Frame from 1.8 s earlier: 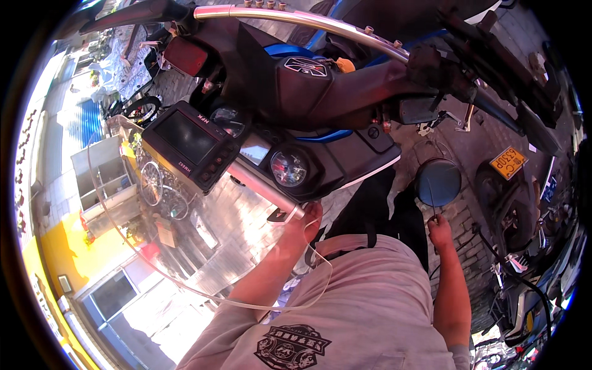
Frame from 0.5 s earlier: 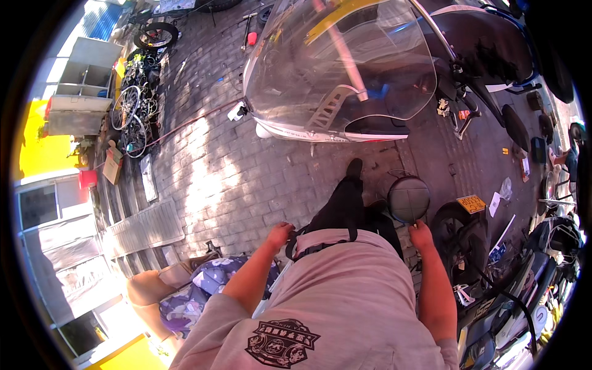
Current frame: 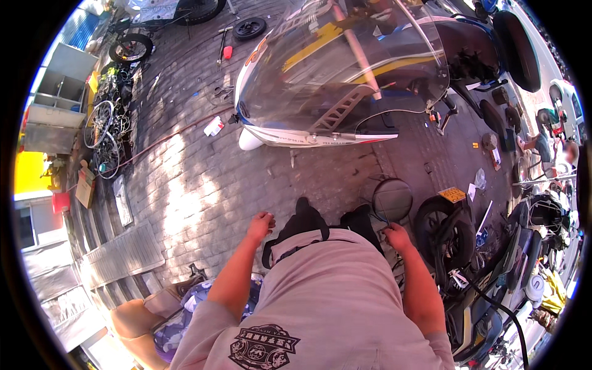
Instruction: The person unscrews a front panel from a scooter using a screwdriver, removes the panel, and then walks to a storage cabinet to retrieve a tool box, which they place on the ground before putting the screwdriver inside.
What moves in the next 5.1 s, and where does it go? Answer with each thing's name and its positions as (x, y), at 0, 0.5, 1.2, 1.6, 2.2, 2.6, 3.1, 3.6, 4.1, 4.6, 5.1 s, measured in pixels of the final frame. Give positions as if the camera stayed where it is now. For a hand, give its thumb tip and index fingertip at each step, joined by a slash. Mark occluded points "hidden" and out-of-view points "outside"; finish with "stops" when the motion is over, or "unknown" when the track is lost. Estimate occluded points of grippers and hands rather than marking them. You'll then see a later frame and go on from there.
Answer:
yellow-handled screwdriver: (388, 224) (357, 223) (358, 223) (363, 229) (366, 231) (377, 220) (349, 172) (341, 158) stops
left hand: (270, 214)/(273, 217) (228, 224)/(232, 227) (117, 354)/outside (119, 345)/(123, 361) (252, 220)/(248, 224) (247, 181)/(250, 184) (240, 107)/(242, 113) (248, 109)/(250, 114) (250, 110)/(250, 111) (248, 101)/(254, 108) (248, 102)/(252, 109)
right hand: (386, 231)/(384, 233) (356, 231)/(355, 231) (358, 232)/(358, 231) (360, 236)/(361, 237) (364, 237)/(362, 239) (375, 226)/(372, 228) (381, 148)/(381, 142) (380, 138)/(373, 138) (379, 135)/(368, 138) stops

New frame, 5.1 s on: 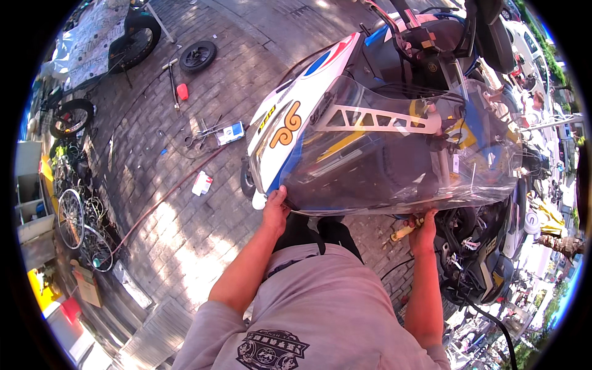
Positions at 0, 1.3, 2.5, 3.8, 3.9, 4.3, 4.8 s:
yellow-handled screwdriver: (404, 231) (402, 232) (400, 236) (321, 273) (311, 270) (219, 242) (219, 242)
left hand: (282, 187)/(286, 192) (277, 202)/(283, 200) (257, 213)/(259, 213) (247, 303)/(251, 303) (243, 306)/(246, 306) (199, 309)/(203, 308) (192, 275)/(196, 275)
right hand: (436, 209)/(422, 208) (443, 208)/(427, 205) (417, 216)/(417, 215) (305, 268)/(304, 260) (298, 267)/(296, 258) (270, 266)/(270, 257) (292, 238)/(294, 233)

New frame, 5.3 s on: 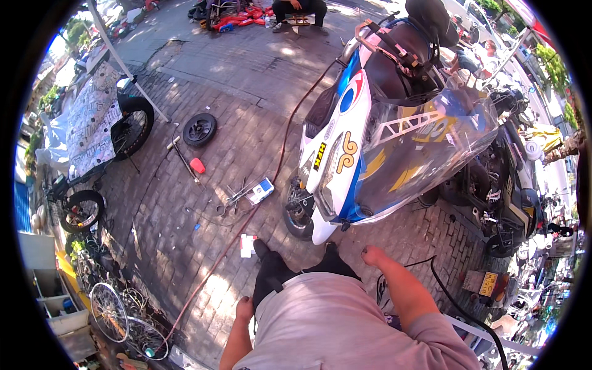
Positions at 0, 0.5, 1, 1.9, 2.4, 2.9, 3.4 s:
left hand: (252, 296)/(254, 302) (178, 265)/(180, 269) (208, 279)/(214, 285) (214, 286)/(219, 284) (125, 292)/(129, 291) (128, 287)/(132, 288) (80, 296)/(80, 294)
right hand: (362, 255)/(364, 254) (277, 252)/(281, 249) (291, 223)/(295, 219) (221, 198)/(227, 194) (126, 203)/(131, 201) (91, 221)/(94, 221) (77, 252)/(80, 249)

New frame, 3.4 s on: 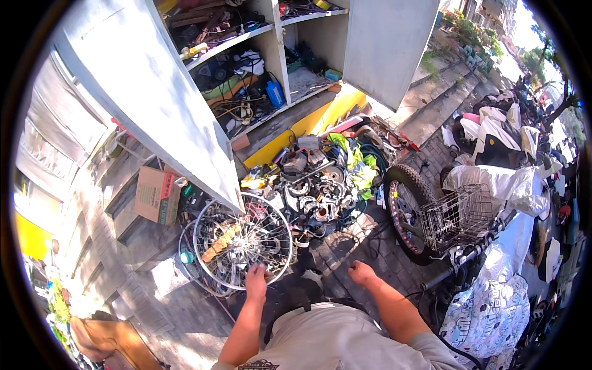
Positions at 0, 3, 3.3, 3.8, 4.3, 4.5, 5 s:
green tool basket with yellow handle: hidden (341, 101) (344, 149) (319, 233) (280, 312) (259, 346) outside
left hand: (263, 265)/(267, 267) outside (313, 76)/(313, 75) outside (368, 365)/(371, 362) outside outside
right hand: (351, 270)/(355, 268) (340, 92)/(343, 93) (346, 138)/(350, 137) (325, 209)/(328, 207) (265, 299)/(268, 296) (240, 333)/(242, 331) outside

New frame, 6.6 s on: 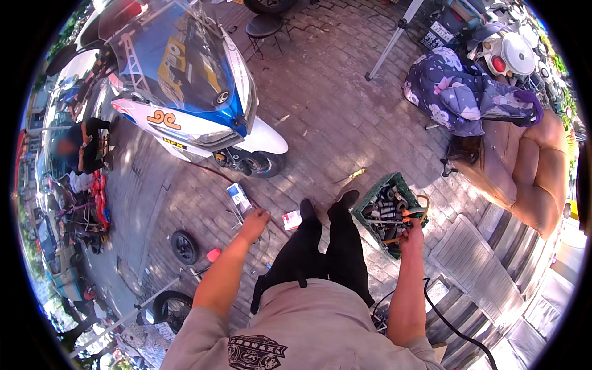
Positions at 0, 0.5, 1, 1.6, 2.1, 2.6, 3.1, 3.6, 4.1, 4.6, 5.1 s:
green tool basket with yellow handle: (389, 214) (359, 145) (338, 141) stops
small silver wrench: hidden hidden (355, 140) (355, 140) (355, 140) (357, 142) (358, 143) (366, 142) (337, 193) (244, 195) (193, 196)
left hand: (269, 214)/(268, 215) (317, 203)/(307, 195) (300, 198)/(301, 191) (301, 201)/(302, 196) (305, 202)/(306, 198) (304, 196)/(305, 193) (309, 195)/(309, 191) (320, 193)/(317, 192) (339, 199)/(335, 190) (257, 245)/(263, 246) (192, 193)/(197, 195)
right hand: (413, 218)/(412, 223) (365, 155)/(365, 156) (344, 156)/(345, 154) (353, 145)/(358, 136) (350, 157)/(355, 156) (352, 135)/(354, 136) (362, 149)/(365, 154) (370, 153)/(370, 156) (340, 199)/(340, 194) (343, 172)/(348, 166) (320, 166)/(327, 164)

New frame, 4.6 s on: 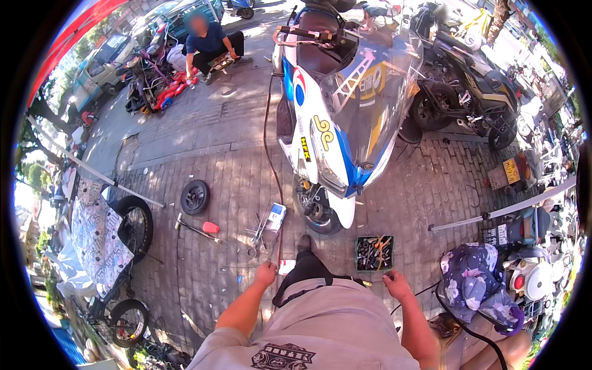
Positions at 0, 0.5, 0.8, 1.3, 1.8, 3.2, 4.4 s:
small silver wrench: (319, 234) (272, 190) (316, 129) (320, 120) (322, 121) hidden hidden
left hand: (274, 266)/(275, 269) (275, 188)/(274, 193) (318, 130)/(320, 134) (322, 119)/(322, 121) (325, 119)/(329, 125) (301, 236)/(298, 237) (258, 261)/(260, 257)
right hand: (383, 276)/(386, 275) (373, 261)/(376, 263) (379, 253)/(382, 256) (400, 243)/(401, 245) (380, 221)/(383, 222) (366, 271)/(367, 273) (341, 259)/(342, 256)

